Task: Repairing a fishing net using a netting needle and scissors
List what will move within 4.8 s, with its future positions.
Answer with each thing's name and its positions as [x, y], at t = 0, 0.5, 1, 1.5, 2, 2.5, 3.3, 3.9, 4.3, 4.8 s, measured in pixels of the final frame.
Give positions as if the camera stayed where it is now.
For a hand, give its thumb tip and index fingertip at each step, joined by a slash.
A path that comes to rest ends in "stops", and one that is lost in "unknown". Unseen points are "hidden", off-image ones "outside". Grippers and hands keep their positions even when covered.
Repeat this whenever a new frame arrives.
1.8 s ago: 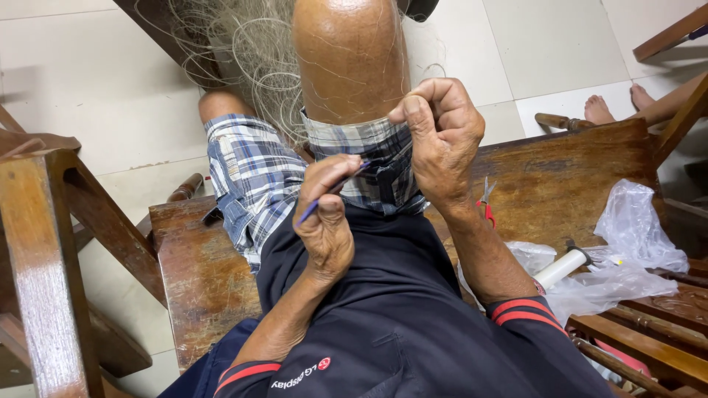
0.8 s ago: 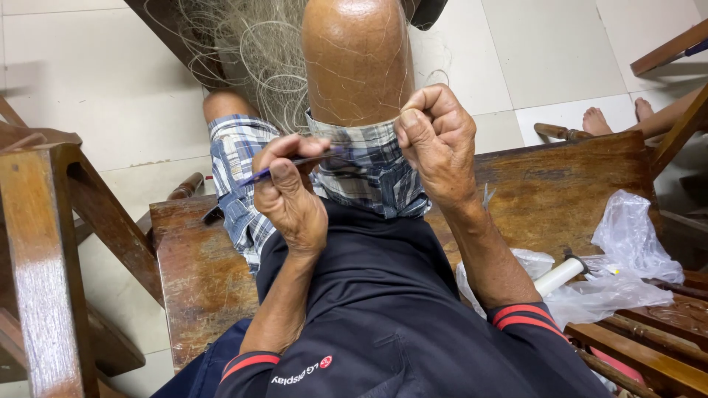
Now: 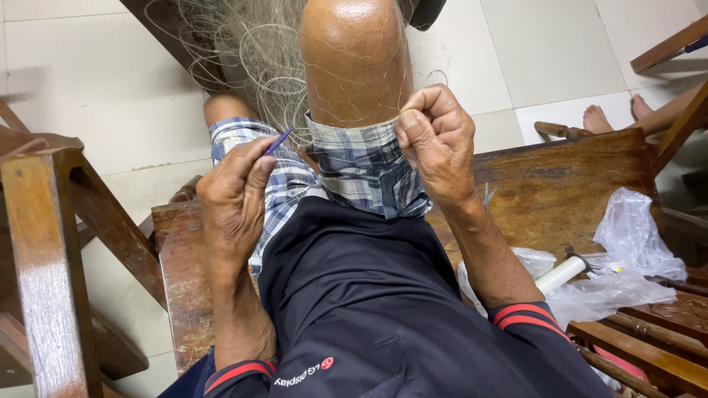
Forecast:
purple netting needle: [269, 149] [222, 115] [138, 110] [349, 86] [370, 84] [387, 110] [419, 126] [462, 236] [478, 282] [523, 335]
translucent nylon fishing net: [274, 57] [274, 42] [278, 35] [274, 26] [250, 26] [253, 24] [279, 26] [270, 51] [262, 55] [264, 58]
left hand: [264, 152]/[274, 135] [230, 129]/[231, 124] [143, 122]/[152, 108] [333, 67]/[330, 81] [361, 62]/[361, 74] [367, 97]/[374, 90] [396, 91]/[418, 109] [472, 249]/[491, 250] [485, 274]/[496, 278] [524, 333]/[544, 336]
right hand: [404, 108]/[406, 114] [400, 110]/[401, 115] [400, 115]/[403, 120] [406, 114]/[404, 122] [405, 117]/[405, 124] [405, 111]/[407, 118] [395, 108]/[403, 112] [401, 110]/[399, 118] [397, 120]/[392, 131] [387, 129]/[386, 137]

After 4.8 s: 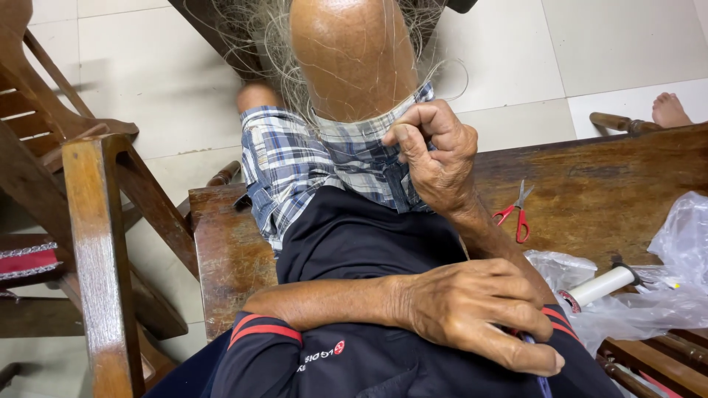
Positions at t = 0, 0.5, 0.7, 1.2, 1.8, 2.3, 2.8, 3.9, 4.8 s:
purple netting needle: [531, 354] [531, 348] [524, 333] [506, 314] [419, 219] [385, 107] [393, 126] [456, 205] [514, 330]
translucent nylon fishing net: [274, 50] [273, 55] [274, 56] [275, 51] [279, 44] [274, 30] [267, 26] [276, 47] [276, 59]
left hand: [532, 352]/[555, 358] [517, 349]/[543, 349] [509, 333]/[534, 332] [500, 312]/[518, 313] [417, 227]/[437, 215] [361, 80]/[362, 88] [382, 97]/[368, 108] [445, 190]/[467, 197] [515, 307]/[517, 309]
right hand: [400, 123]/[399, 131] [394, 120]/[397, 130] [396, 119]/[400, 127] [400, 113]/[403, 116] [410, 105]/[409, 110] [406, 120]/[408, 124] [407, 119]/[407, 124] [408, 116]/[404, 119] [412, 132]/[407, 143]

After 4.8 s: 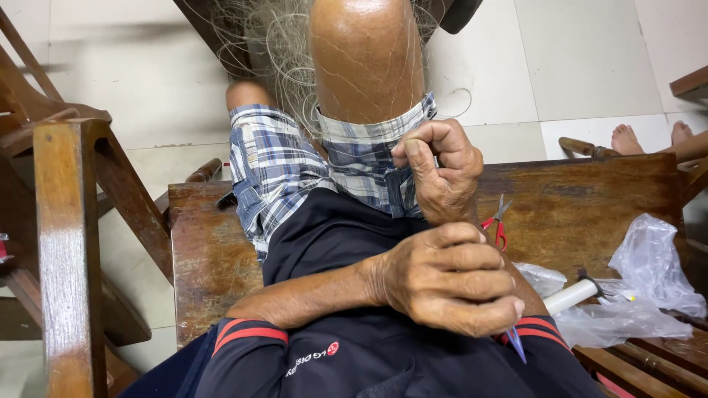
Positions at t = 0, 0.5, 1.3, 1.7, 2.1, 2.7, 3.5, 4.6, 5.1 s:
purple netting needle: [510, 329] [522, 362] [546, 383] [555, 391] [541, 364] [522, 331] hidden [364, 185] [398, 152]
translucent nylon fishing net: [284, 53] [277, 58] [278, 69] [279, 69] [280, 69] [283, 53] outside [282, 38] [279, 35]
left hand: [511, 307]/[512, 309] [521, 333]/[522, 338] [519, 387]/outside [532, 390]/[563, 388] [524, 368]/[548, 364] [499, 329]/[522, 317] [530, 373]/[521, 367] [389, 176]/[370, 165] [411, 142]/[410, 133]
right hand: [414, 137]/[407, 147] [415, 138]/[417, 141] [418, 131]/[420, 135] [414, 128]/[415, 131] [412, 117]/[413, 119] [413, 99]/[413, 105] [409, 103]/[408, 103] [407, 94]/[407, 101] [406, 95]/[404, 102]

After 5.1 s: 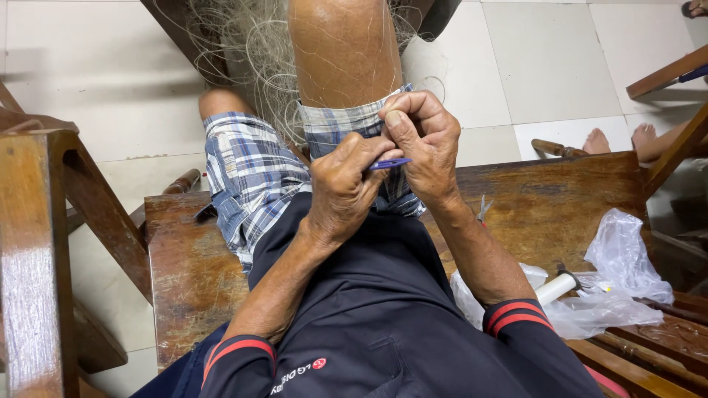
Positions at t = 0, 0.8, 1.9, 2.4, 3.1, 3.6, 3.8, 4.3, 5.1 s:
purple netting needle: [385, 164] [372, 181] [374, 152] [374, 152] [366, 153] [362, 166] [369, 165] [371, 161] [370, 172]
left hand: [398, 154]/[397, 145] [381, 165]/[384, 169] [383, 137]/[371, 140] [365, 132]/[357, 142] [341, 136]/[346, 140] [361, 137]/[348, 143] [365, 130]/[353, 144] [366, 130]/[350, 143] [360, 146]/[355, 149]
right hand: [391, 109]/[388, 116] [386, 111]/[388, 117] [396, 102]/[396, 105] [396, 94]/[395, 98] [390, 96]/[390, 98] [386, 95]/[387, 104] [386, 95]/[386, 103] [386, 92]/[386, 99] [380, 91]/[380, 100]

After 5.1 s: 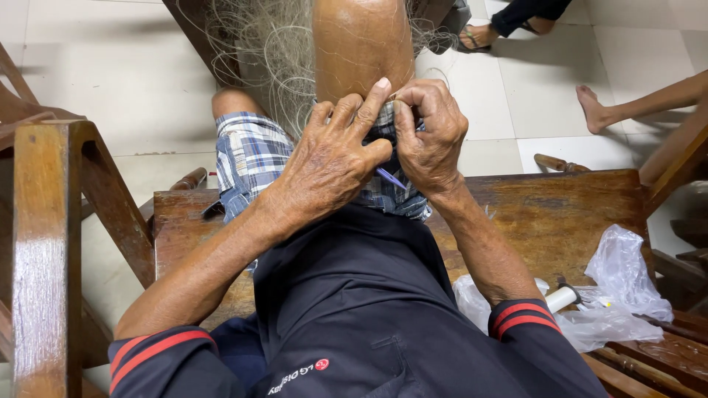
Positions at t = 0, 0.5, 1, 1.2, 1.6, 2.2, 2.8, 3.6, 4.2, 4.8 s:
purple netting needle: [385, 175] [374, 177] [376, 174] [374, 183] [377, 186] [382, 191] [386, 190] [392, 187] [372, 185] [379, 188]
translucent nylon fishing net: [282, 53] [282, 54] [281, 53] [281, 51] [283, 50] [286, 51] [288, 47] [295, 43] stops
left hand: [376, 149]/[372, 151] [375, 152]/[369, 154] [380, 141]/[367, 146] [384, 152]/[368, 152] [377, 152]/[368, 157] [386, 152]/[371, 160] [392, 161]/[386, 172] [399, 150]/[383, 159] [370, 146]/[365, 161] [385, 151]/[375, 161]

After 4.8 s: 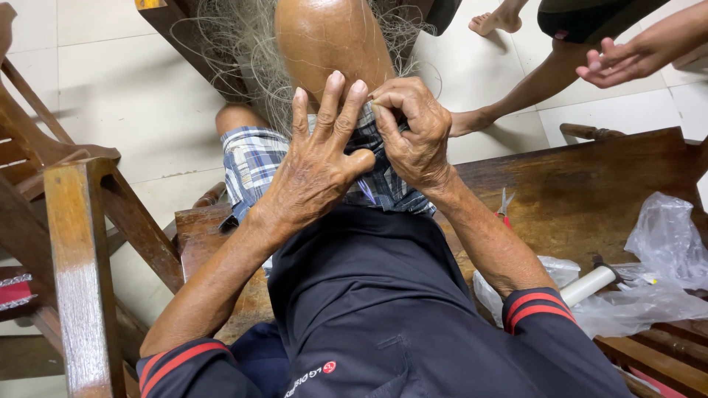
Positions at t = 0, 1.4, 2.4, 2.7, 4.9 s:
purple netting needle: [364, 188] [362, 188] [356, 192] [354, 189] [278, 109]
translucent nylon fishing net: [254, 53] [253, 54] [260, 67] [260, 68] [313, 61]
left hand: [365, 150]/[357, 161] [365, 150]/[355, 160] [361, 150]/[348, 166] [357, 150]/[345, 166] [302, 87]/[307, 97]
right hand: [379, 101]/[377, 106] [379, 100]/[379, 105] [388, 123]/[394, 107] [392, 126]/[394, 110] unknown

